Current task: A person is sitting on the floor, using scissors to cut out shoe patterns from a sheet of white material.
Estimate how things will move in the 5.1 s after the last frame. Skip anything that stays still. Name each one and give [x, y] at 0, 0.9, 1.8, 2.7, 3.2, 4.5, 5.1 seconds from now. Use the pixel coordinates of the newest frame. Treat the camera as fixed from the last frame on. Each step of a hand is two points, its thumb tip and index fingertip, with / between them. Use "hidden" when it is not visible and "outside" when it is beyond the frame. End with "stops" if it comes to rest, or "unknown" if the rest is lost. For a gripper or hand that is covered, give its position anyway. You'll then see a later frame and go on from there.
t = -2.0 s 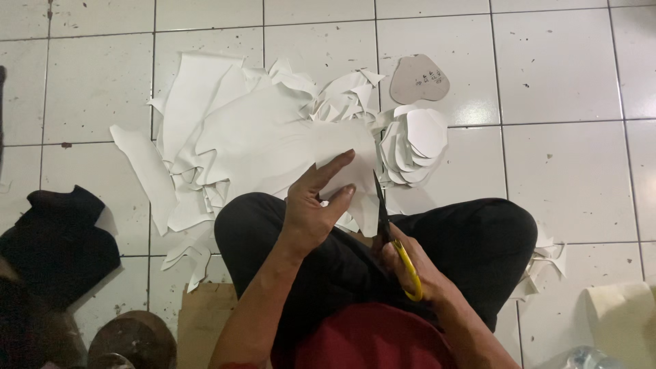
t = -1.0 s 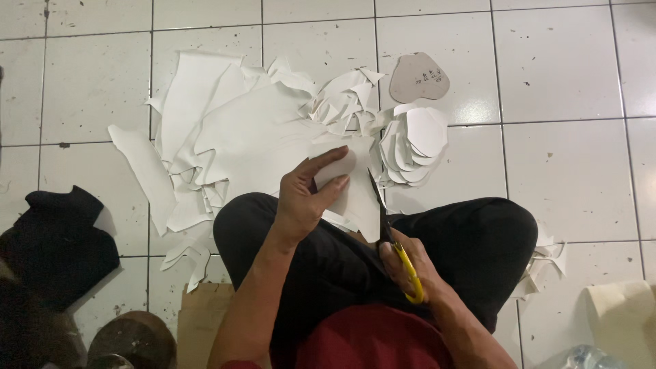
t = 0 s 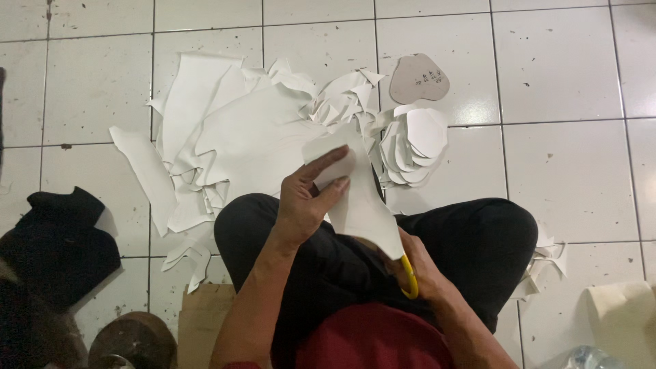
yellow-handled scissors: [404, 261] [385, 203] [402, 236] [405, 240] [391, 190] [399, 232] [397, 232]
long white shoe pattern piece: [354, 193] [354, 179] [365, 195] [370, 210] [382, 226] [369, 228] [367, 228]
left hand: [349, 187]/[346, 153] [351, 196]/[349, 154] [362, 201]/[360, 160] [355, 191]/[358, 170] [361, 199]/[368, 172] [363, 205]/[370, 184] [362, 207]/[369, 184]
right hand: [378, 255]/[381, 257] [391, 257]/[378, 250] [382, 259]/[385, 252] [380, 253]/[381, 256] [409, 267]/[383, 216] [392, 240]/[377, 239] [393, 239]/[384, 247]

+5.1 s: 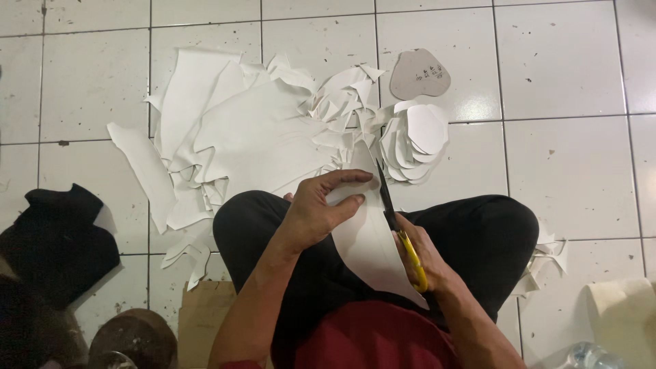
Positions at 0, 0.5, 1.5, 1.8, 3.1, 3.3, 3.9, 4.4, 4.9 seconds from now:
yellow-handled scissors: [398, 230] [398, 230] [397, 231] [397, 231] [433, 204] stops
long white shoe pattern piece: [368, 225] [370, 226] [366, 220] [366, 220] [158, 173] [95, 205] [129, 180] [154, 175] [154, 175]
left hand: [363, 204]/[370, 181] [365, 202]/[371, 180] [365, 204]/[371, 181] [364, 205]/[372, 182] [148, 176]/[140, 175] [87, 208]/[78, 206] [160, 246]/[161, 246] [317, 169]/[314, 147] [311, 163]/[307, 151]
right hand: [394, 236]/[385, 244] [393, 235]/[384, 248] [393, 245]/[381, 244] [396, 240]/[388, 253] [434, 205]/[417, 222] stops

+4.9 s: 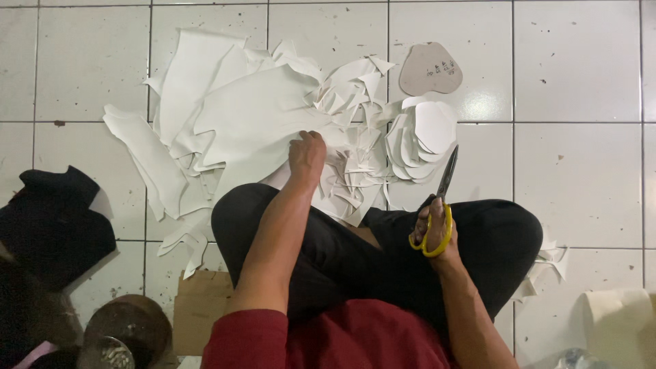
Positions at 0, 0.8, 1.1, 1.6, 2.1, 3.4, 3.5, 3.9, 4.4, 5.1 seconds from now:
yellow-handled scissors: [439, 203] [430, 194] [443, 198] [401, 249] [399, 241] [395, 239] [391, 239] [386, 247] [389, 246] [397, 239]
white sheet with traced outline: [261, 125] [358, 180] [368, 191] [324, 139] [365, 165] [356, 175] [322, 160] [326, 167] [334, 178] [353, 178]
left hand: [314, 154]/[310, 142] [370, 237]/[374, 226] [354, 240]/[372, 223] [351, 188]/[339, 165] [363, 208]/[363, 196] [326, 186]/[236, 143] [322, 181]/[233, 138] [335, 196]/[333, 156] [338, 202]/[334, 156] [350, 217]/[346, 163]
right hand: [440, 203]/[419, 220] [377, 205]/[394, 198] [395, 208]/[400, 191] [401, 278]/[384, 275] [395, 264]/[380, 256] [386, 255]/[388, 265] [383, 257]/[391, 269] [382, 265]/[372, 272] [381, 259]/[386, 275] [388, 249]/[387, 260]

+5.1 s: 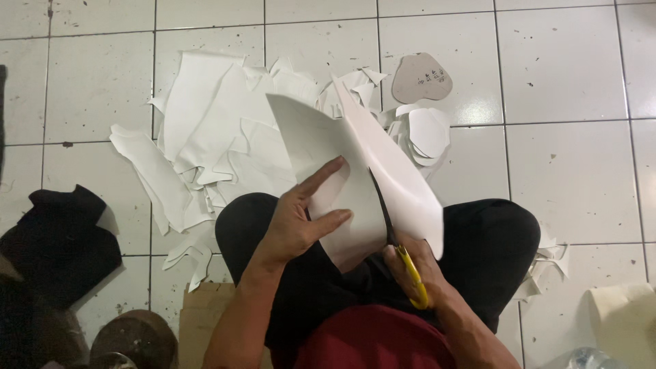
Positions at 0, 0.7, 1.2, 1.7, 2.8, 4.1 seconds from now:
yellow-handled scissors: [396, 241] [388, 245] [391, 246] [400, 237] [409, 243] [420, 254]
white sheet with traced outline: [348, 179] [345, 188] [339, 198] [353, 203] [361, 203] [387, 212]
left hand: [348, 219]/[343, 168] [340, 198]/[335, 162] [344, 204]/[342, 164] [363, 219]/[367, 179] [361, 212]/[370, 192] [384, 219]/[386, 186]
right hand: [388, 251]/[388, 261] [386, 265]/[370, 269] [382, 260]/[388, 273] [395, 254]/[393, 262] [403, 263]/[407, 271] [393, 248]/[391, 259]

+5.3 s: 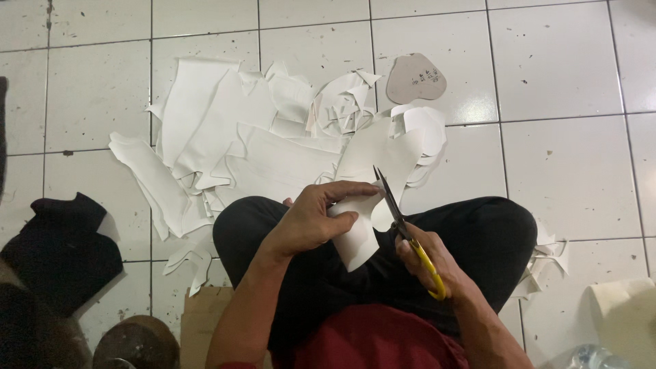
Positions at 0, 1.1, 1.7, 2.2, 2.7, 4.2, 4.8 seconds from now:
yellow-handled scissors: [406, 234] [388, 238] [391, 237] [389, 236] [388, 232] [391, 231] [395, 227]
white sheet with traced outline: [356, 225] [341, 168] [348, 170] [344, 169] [345, 180] [353, 182] [351, 181]
left hand: [358, 222]/[380, 196] [358, 189]/[350, 169] [367, 197]/[350, 160] [362, 193]/[347, 159] [362, 197]/[355, 160] [353, 190]/[356, 167] [352, 192]/[350, 165]
right hand: [400, 248]/[396, 262] [380, 255]/[376, 263] [384, 253]/[379, 260] [382, 249]/[385, 262] [382, 250]/[374, 259] [385, 246]/[379, 260] [396, 240]/[386, 259]

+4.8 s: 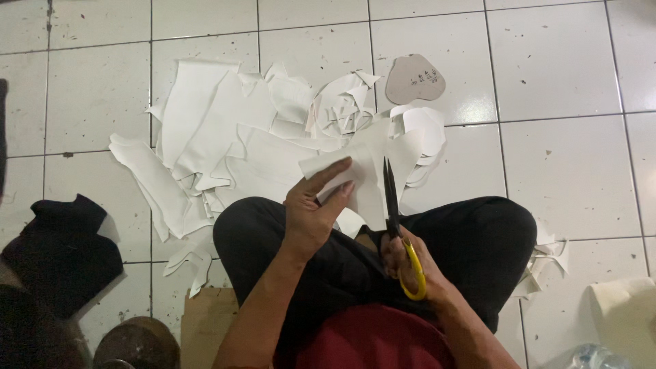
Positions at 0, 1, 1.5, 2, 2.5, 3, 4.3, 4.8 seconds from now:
yellow-handled scissors: [396, 228] [392, 238] [398, 240] [397, 236] [392, 217] [398, 236] [402, 237] [400, 246]
white sheet with traced outline: [352, 182] [348, 182] [352, 186] [354, 189] [354, 195] [353, 197] [366, 211] [358, 215]
left hand: [352, 193]/[350, 166] [354, 203]/[349, 164] [354, 206]/[353, 164] [356, 204]/[348, 159] [350, 202]/[344, 155] [341, 192]/[344, 165] [362, 208]/[360, 159] [343, 193]/[344, 156]
right hand: [396, 241]/[387, 260] [385, 251]/[384, 264] [390, 258]/[373, 226] [383, 257]/[382, 256] [377, 260]/[371, 242] [386, 275]/[387, 264] [379, 263]/[380, 254] [377, 267]/[383, 265]

